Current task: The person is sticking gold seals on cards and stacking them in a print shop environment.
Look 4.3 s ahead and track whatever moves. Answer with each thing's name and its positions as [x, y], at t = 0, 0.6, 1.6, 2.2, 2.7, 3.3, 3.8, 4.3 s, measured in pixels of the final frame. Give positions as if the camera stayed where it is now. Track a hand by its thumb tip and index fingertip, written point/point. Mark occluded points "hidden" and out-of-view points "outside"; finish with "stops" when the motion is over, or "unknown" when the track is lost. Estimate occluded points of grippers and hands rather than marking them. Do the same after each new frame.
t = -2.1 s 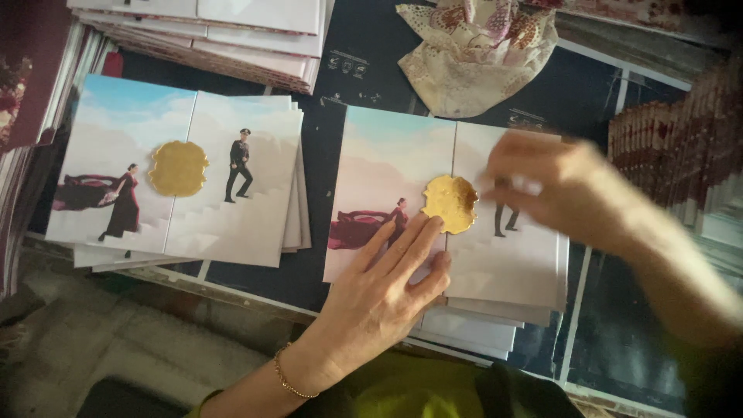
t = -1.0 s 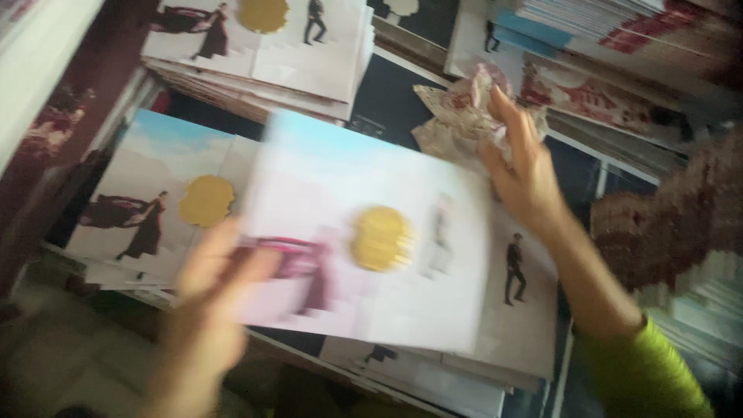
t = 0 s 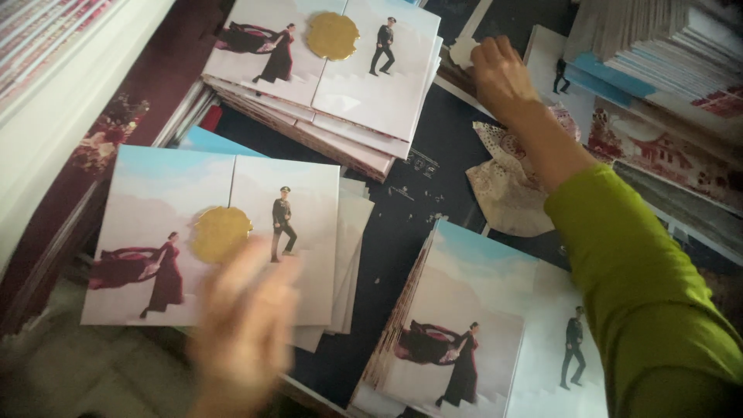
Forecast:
wedding card with couple photo: [511, 343] [511, 343] [511, 343] [511, 343] [511, 343] [509, 342] [275, 210] [238, 225]
gold seal: [464, 52] [496, 46] [533, 335] [526, 336] [534, 347] [521, 350] [287, 227] [234, 220]
gold seal: hidden hidden hidden hidden hidden hidden [469, 64] [452, 50]
left hand: [291, 292]/[290, 264] outside/[500, 410] outside/[517, 400] outside/[514, 404] outside/[515, 409] [433, 352]/[416, 323] [158, 290]/[129, 236] [165, 252]/[104, 216]
right hand: [477, 66]/[481, 59] [512, 56]/[519, 43] [556, 334]/[550, 313] [552, 355]/[551, 326] [548, 323]/[553, 283] [608, 308]/[642, 252] [544, 182]/[561, 135] [458, 92]/[464, 50]

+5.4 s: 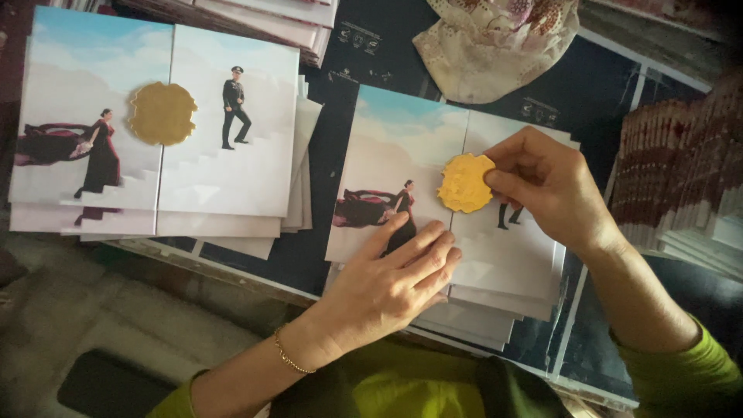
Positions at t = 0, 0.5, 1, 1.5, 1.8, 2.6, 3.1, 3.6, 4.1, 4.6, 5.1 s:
wedding card with couple photo: [453, 193] [453, 193] [453, 193] [453, 193] [453, 193] [418, 197] [114, 145] [150, 145] [142, 130] stops
gold seal: [467, 182] [463, 191] [461, 194] [460, 202] [460, 202] [421, 201] [100, 136] [135, 136] [141, 125] stops
gold seal: hidden hidden hidden hidden hidden hidden outside outside outside [458, 170] [458, 198]
left hand: [445, 297]/[457, 257] [447, 302]/[457, 261] [450, 305]/[456, 264] [451, 301]/[458, 262] [450, 308]/[458, 265] [296, 218]/[290, 163] [32, 171]/outside [49, 163]/outside [338, 268]/[351, 244] [431, 297]/[443, 261] [432, 298]/[444, 260]
right hand: [490, 177]/[487, 161] [482, 186]/[482, 171] [481, 198]/[479, 169] [496, 187]/[490, 170] [402, 172]/[378, 115] [543, 122]/[573, 56] outside outside outside [493, 169]/[494, 151] [485, 192]/[478, 175]

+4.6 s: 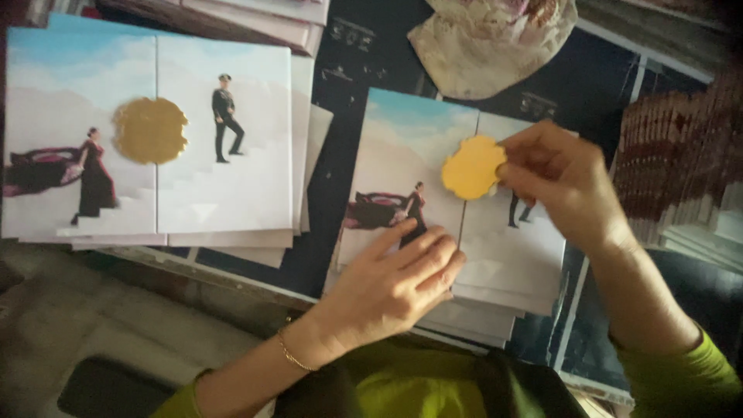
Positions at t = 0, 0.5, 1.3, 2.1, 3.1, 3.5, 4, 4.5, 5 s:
wedding card with couple photo: [464, 200] [464, 200] [464, 200] [464, 200] [404, 191] [112, 152] [134, 147] [134, 141] [134, 141]
gold seal: [474, 167] [474, 195] [468, 200] [465, 202] [408, 190] [102, 150] [126, 144] [131, 139] [131, 139]
gold seal: hidden hidden hidden hidden hidden hidden outside outside [469, 95]
left hand: [450, 295]/[462, 260] [452, 296]/[463, 258] [453, 297]/[456, 263] [453, 303]/[456, 265] [280, 216]/[294, 185] outside [29, 175]/outside [317, 237]/[325, 208] [436, 286]/[447, 243]
right hand: [507, 164]/[508, 146] [500, 188]/[492, 172] [489, 203]/[487, 182] [493, 167]/[487, 133] [536, 141]/[560, 89] outside outside outside [495, 97]/[495, 73]

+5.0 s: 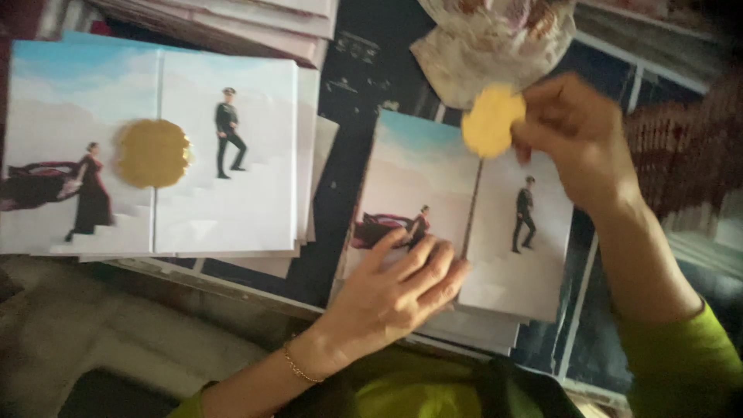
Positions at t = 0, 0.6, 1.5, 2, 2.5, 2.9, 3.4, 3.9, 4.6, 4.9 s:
wedding card with couple photo: [467, 216] [467, 216] [467, 216] [467, 216] [456, 234] [138, 133] [77, 144] stops
gold seal: [493, 121] [480, 219] [475, 223] [473, 230] [461, 240] [151, 141] [69, 140] stops
gold seal: hidden hidden hidden hidden hidden hidden outside outside [492, 58] [492, 217]
left hand: [452, 307]/[466, 266] [455, 315]/[468, 274] [454, 317]/[464, 276] [450, 330]/[458, 280] [369, 257]/[372, 242] outside [358, 266]/[357, 222] [412, 293]/[414, 249] [439, 333]/[457, 274] [456, 332]/[470, 291]
right hand: [518, 124]/[519, 100] [501, 218]/[499, 201] [497, 234]/[495, 212] [421, 172]/[427, 102] [540, 210]/[576, 150] [523, 183]/[547, 128] [471, 4]/outside [423, 3]/outside [518, 66]/[524, 59] [519, 212]/[513, 193]

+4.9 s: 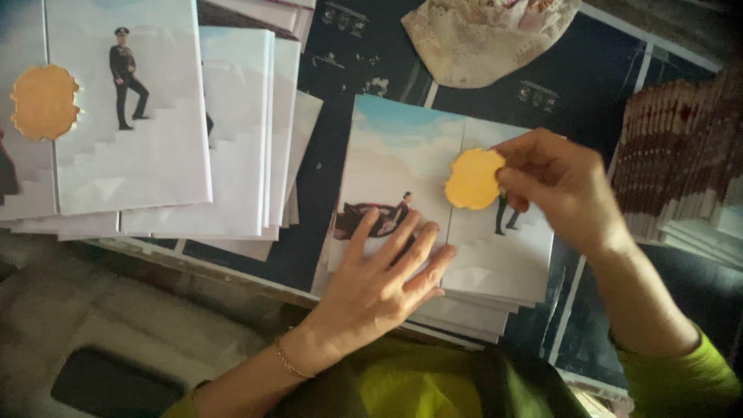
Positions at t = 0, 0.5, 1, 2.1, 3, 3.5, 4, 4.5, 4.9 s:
gold seal: [475, 179] [457, 199] [452, 204] [459, 202] [459, 202] [459, 202] [459, 202] [459, 202] [451, 212]
left hand: [440, 298]/[453, 254] [441, 299]/[452, 259] [441, 296]/[449, 258] [451, 251]/[458, 192] [458, 234]/[456, 172] [461, 239]/[466, 173] [457, 236]/[462, 176] [418, 211]/[402, 162] [365, 219]/[340, 192]
right hand: [503, 173]/[497, 155] [479, 194]/[477, 174] [475, 198]/[470, 179] [513, 209]/[510, 194] [520, 194]/[527, 191] [490, 223]/[493, 213] [489, 225]/[496, 218] [555, 203]/[574, 216] [529, 236]/[544, 229]

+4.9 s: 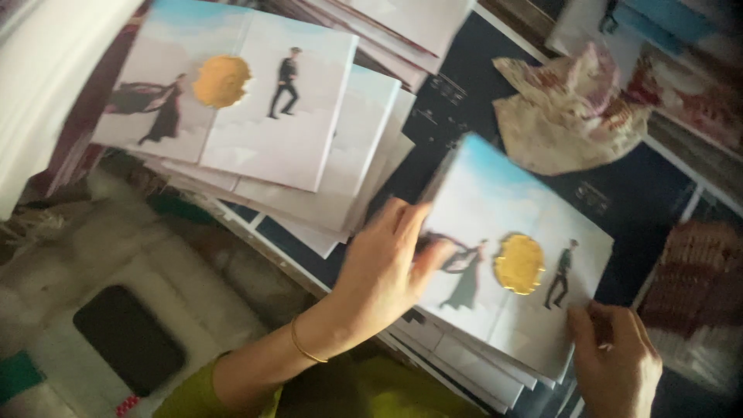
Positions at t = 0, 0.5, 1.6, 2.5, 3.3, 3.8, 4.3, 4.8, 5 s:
wedding card with couple photo: [513, 260] [229, 94] [221, 97] [226, 86] stops
gold seal: [519, 264] [229, 86] [211, 81] [225, 83] stops
gold seal: hidden outside outside outside outside [554, 181] [521, 245] [515, 247] [512, 243]
left hand: [446, 246]/[428, 217] [144, 94]/[117, 39] outside [418, 268]/[424, 226] [434, 307]/[448, 259] [457, 319]/[493, 282] [455, 320]/[490, 296] [448, 318]/[488, 298] [453, 322]/[487, 295]
right hand: [578, 311]/[593, 309] [507, 238]/[508, 221] [229, 83]/[233, 97] [522, 14]/outside outside [585, 186]/[585, 183] [548, 246]/[546, 241] [538, 243]/[539, 237] [538, 243]/[545, 231]

